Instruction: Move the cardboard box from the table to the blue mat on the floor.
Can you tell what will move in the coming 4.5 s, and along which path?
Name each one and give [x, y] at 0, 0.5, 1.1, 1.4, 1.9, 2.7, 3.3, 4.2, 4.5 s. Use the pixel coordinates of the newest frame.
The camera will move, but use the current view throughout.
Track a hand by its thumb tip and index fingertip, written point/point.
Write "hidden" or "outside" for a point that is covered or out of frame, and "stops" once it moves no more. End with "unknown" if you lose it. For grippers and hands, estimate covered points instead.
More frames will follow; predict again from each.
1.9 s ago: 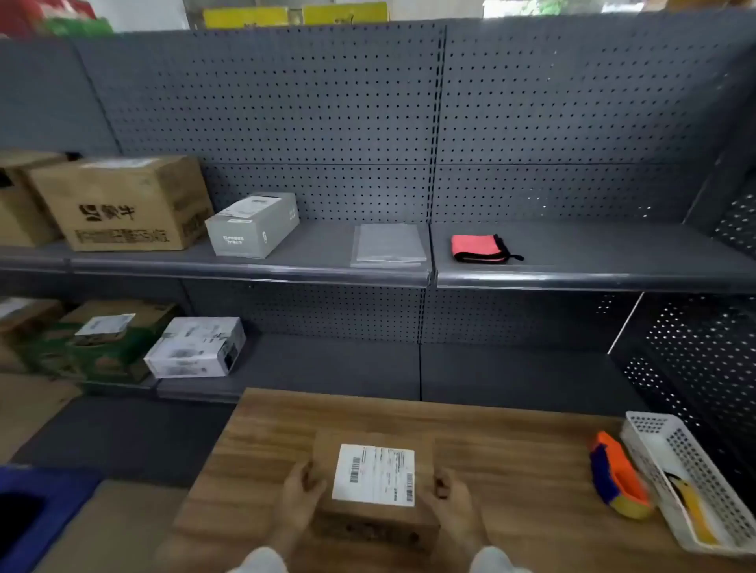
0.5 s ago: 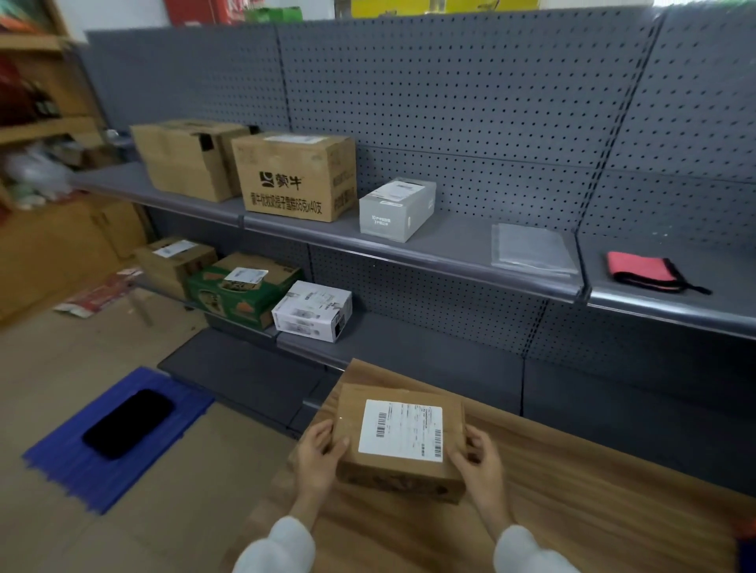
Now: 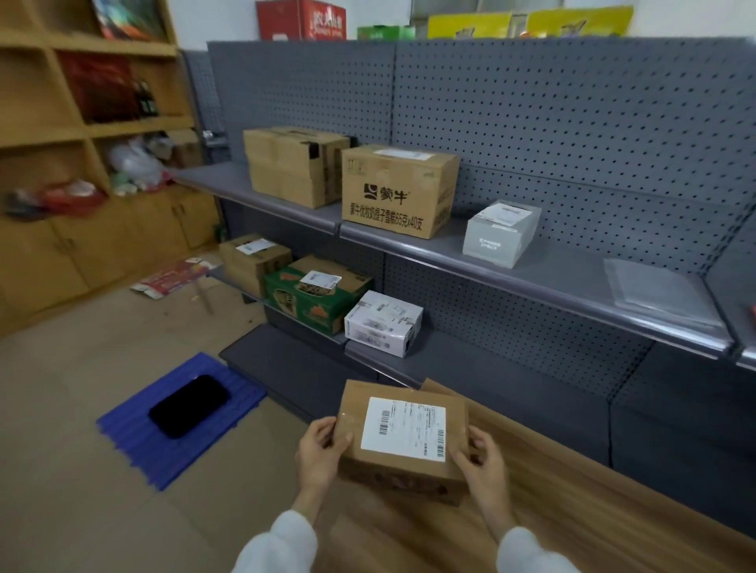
small brown cardboard box with white shipping label: [403, 437] [298, 422] [193, 414] [166, 407] [147, 364] [125, 336] [107, 313] [92, 300] [115, 318]
left hand: [351, 439]/[338, 424] [245, 432]/[232, 420] [137, 434]/[122, 428] [108, 430]/[93, 425] [95, 385]/[81, 382] [79, 354]/[65, 350] [63, 330]/[50, 326] [54, 321]/[42, 321] [84, 339]/[74, 338]
right hand: [450, 453]/[465, 432] [344, 427]/[358, 403] [240, 403]/[256, 381] [212, 394]/[226, 374] [190, 352]/[200, 337] [165, 327]/[176, 315] [143, 306]/[154, 295] [125, 292]/[133, 285] [148, 310]/[153, 302]

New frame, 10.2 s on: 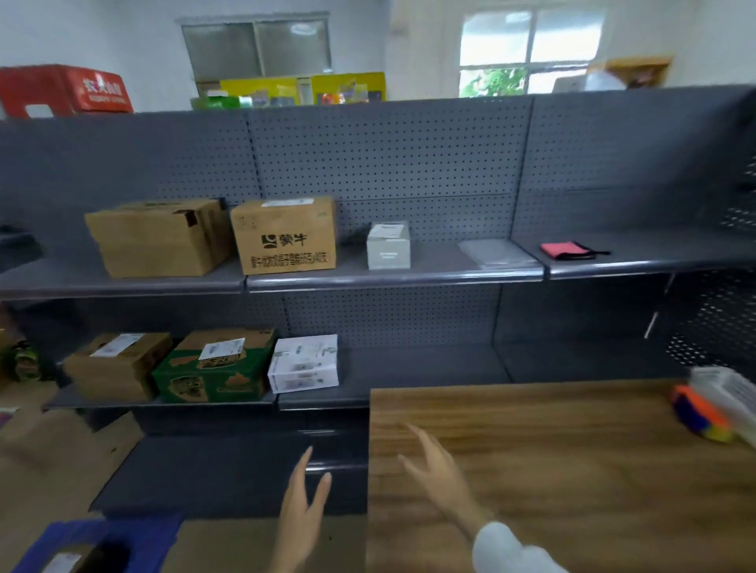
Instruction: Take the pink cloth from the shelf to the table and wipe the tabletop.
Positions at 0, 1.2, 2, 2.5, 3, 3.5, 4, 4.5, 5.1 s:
pink cloth with black trim: [567, 250] [567, 250] [567, 250] [567, 250] [568, 251] [569, 246] [592, 242] [616, 287] [620, 378]
left hand: [328, 471]/[312, 446] [568, 386]/[550, 374] [589, 301]/[583, 287] [584, 254]/[588, 245] [568, 258]/[564, 253] [570, 245]/[569, 243] [598, 228]/[597, 228] [620, 274]/[615, 275] [620, 379]/[620, 373]
right hand: [401, 456]/[409, 423] [650, 400]/[661, 377] [644, 302]/[647, 282] [626, 256]/[613, 246] [596, 257]/[587, 251] [593, 248]/[589, 246] [609, 246]/[610, 242] [637, 286]/[637, 283] [645, 380]/[639, 374]

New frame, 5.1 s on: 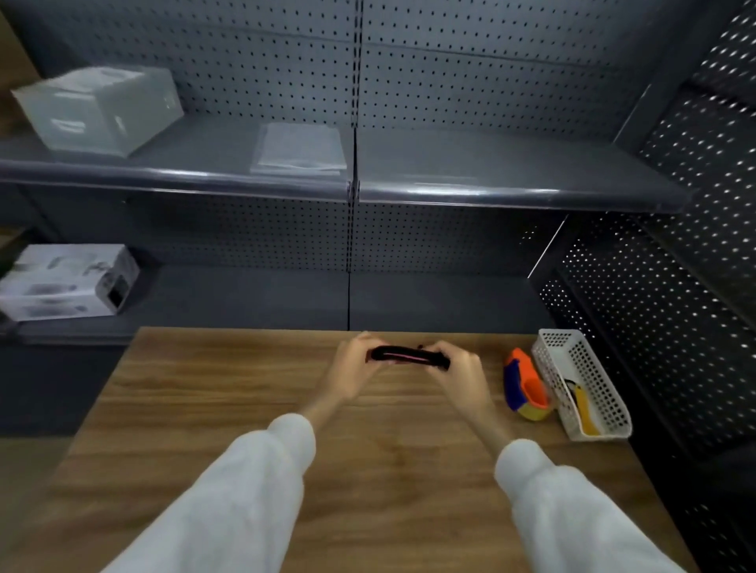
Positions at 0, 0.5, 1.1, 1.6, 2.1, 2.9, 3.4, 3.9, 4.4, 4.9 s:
pink cloth with black trim: [408, 356] [433, 344] [432, 381] [435, 410] [436, 485] [403, 539] [401, 478] [400, 422] [389, 384] [365, 386]
left hand: [393, 364]/[396, 355] [415, 345]/[424, 339] [426, 400]/[427, 371] [435, 427]/[437, 397] [431, 536]/[431, 499] outside/[393, 559] [392, 536]/[395, 494] [398, 453]/[399, 429] [387, 403]/[386, 388] [360, 405]/[362, 391]
right hand: [429, 367]/[425, 357] [452, 357]/[446, 343] [449, 399]/[437, 369] [452, 439]/[441, 419] [456, 523]/[444, 490] [419, 572]/[412, 514] [413, 508]/[410, 470] [411, 442]/[408, 414] [391, 402]/[392, 389] [368, 416]/[370, 395]

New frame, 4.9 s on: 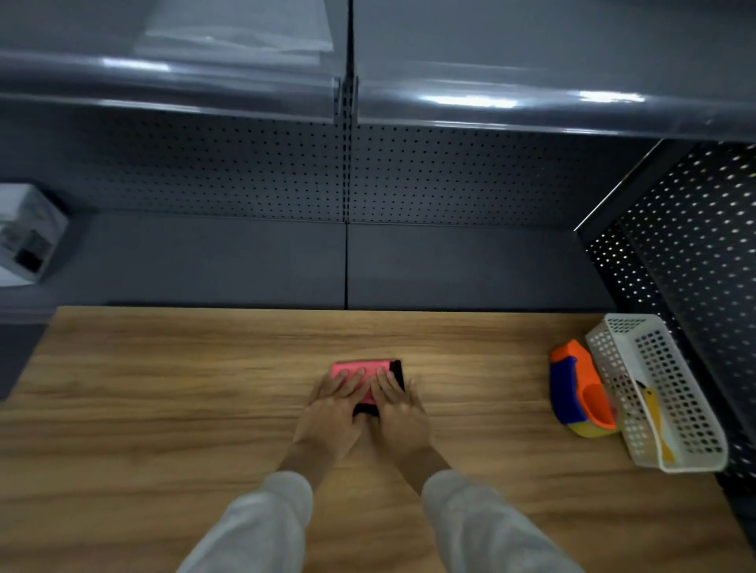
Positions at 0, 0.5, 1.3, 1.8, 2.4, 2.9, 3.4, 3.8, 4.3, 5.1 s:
pink cloth with black trim: [367, 386] [357, 489] [327, 524] [306, 549] [320, 417] [335, 378] [420, 380] [469, 414] [440, 450] [298, 497]
left hand: [360, 421]/[364, 395] [345, 553]/[353, 499] unknown
right hand: [372, 429]/[374, 398] [354, 554]/[360, 496] unknown

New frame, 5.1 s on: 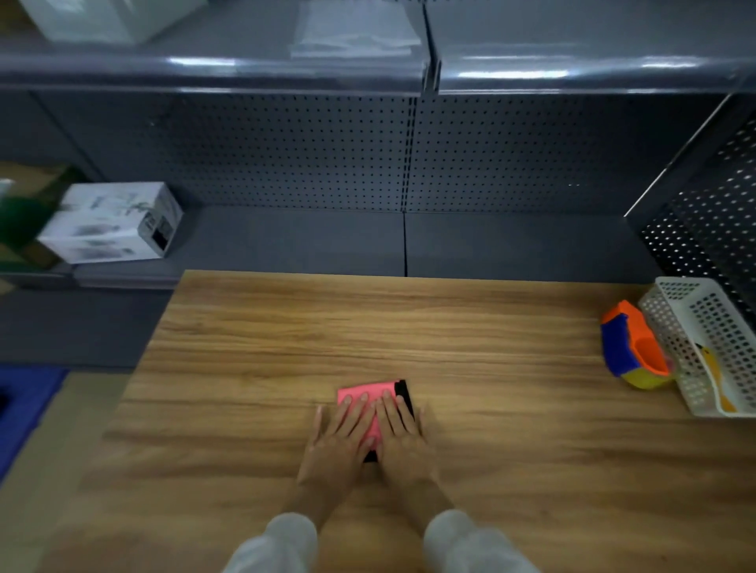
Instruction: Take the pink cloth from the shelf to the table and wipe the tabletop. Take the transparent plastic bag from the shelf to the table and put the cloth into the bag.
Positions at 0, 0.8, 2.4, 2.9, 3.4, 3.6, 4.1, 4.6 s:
pink cloth with black trim: [374, 418] [481, 442] [431, 524] hidden hidden hidden hidden hidden
left hand: [365, 445]/[367, 416] [479, 476]/[478, 438] [418, 564]/[422, 501] unknown
right hand: [382, 447]/[381, 426] [498, 474]/[493, 437] [443, 552]/[452, 494] unknown

